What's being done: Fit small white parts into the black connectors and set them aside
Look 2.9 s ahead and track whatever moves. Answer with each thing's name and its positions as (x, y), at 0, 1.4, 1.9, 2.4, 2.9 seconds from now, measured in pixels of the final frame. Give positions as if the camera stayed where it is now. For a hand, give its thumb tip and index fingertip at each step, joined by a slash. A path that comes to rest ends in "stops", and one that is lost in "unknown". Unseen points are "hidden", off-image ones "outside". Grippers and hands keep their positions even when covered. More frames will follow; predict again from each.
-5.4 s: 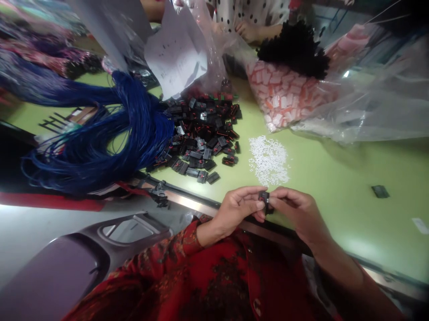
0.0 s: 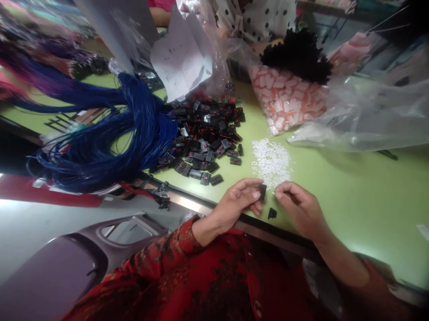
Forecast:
left hand: (264, 193)/(263, 184) (262, 197)/(259, 189) (261, 195)/(259, 189) (265, 198)/(261, 190) (267, 204)/(265, 193)
right hand: (277, 193)/(277, 197) (275, 194)/(272, 196) (271, 190)/(270, 195) (269, 198)/(269, 202) (267, 200)/(269, 203)

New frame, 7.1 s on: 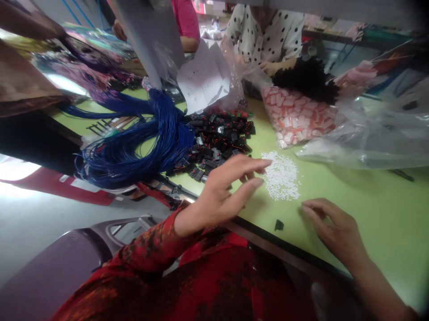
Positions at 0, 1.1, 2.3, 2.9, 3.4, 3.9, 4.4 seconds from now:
small black connector: hidden (276, 197) (278, 202) (280, 211) (279, 203) (281, 204) (283, 206)
left hand: (257, 180)/(268, 163) (280, 198)/(284, 196) (283, 212)/(281, 196) (284, 216)/(281, 200) (280, 206)/(280, 197) (285, 210)/(283, 200) (285, 213)/(283, 200)
right hand: (306, 209)/(305, 209) (293, 206)/(292, 211) (284, 209)/(286, 215) (291, 213)/(291, 217) (294, 199)/(293, 203) (289, 206)/(285, 209) (289, 208)/(287, 208)

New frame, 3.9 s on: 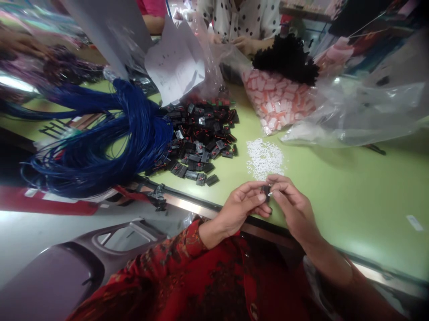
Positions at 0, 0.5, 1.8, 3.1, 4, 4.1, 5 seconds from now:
small black connector: (265, 191) (267, 192) (267, 198) (413, 210) (413, 210) (413, 210) hidden
small black connector: hidden hidden hidden hidden (259, 186) (261, 188) (266, 192)
left hand: (269, 196)/(268, 186) (270, 199)/(269, 187) (270, 204)/(272, 187) (227, 160)/(229, 159) (264, 196)/(262, 178) (266, 197)/(263, 184) (267, 191)/(268, 186)
right hand: (274, 192)/(271, 195) (274, 194)/(273, 194) (271, 200)/(275, 206) (336, 186)/(341, 187) (278, 188)/(280, 192) (279, 188)/(280, 192) (279, 190)/(281, 188)

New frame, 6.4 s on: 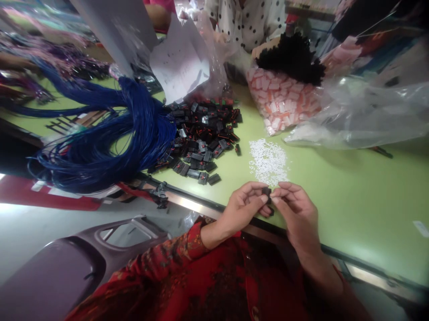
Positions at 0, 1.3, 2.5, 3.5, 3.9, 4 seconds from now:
small black connector: (266, 193) (267, 192) (268, 194) (267, 195) (270, 209) (269, 204)
left hand: (272, 196)/(268, 189) (272, 196)/(268, 187) (272, 197)/(268, 190) (271, 200)/(267, 191) (273, 217)/(272, 206) (271, 208)/(270, 197)
right hand: (274, 195)/(279, 186) (277, 197)/(276, 197) (274, 196)/(274, 199) (271, 198)/(275, 199) (274, 215)/(275, 217) (275, 210)/(275, 212)

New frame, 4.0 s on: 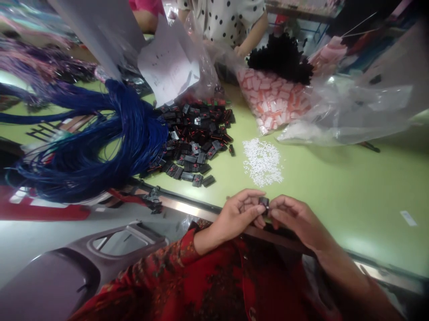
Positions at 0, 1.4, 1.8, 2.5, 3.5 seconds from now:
small black connector: (263, 203) (260, 194) (261, 196) (262, 197) (263, 200)
right hand: (270, 209)/(270, 211) (266, 194)/(268, 200) (262, 200)/(266, 199) (265, 200)/(268, 203) (267, 202)/(266, 205)

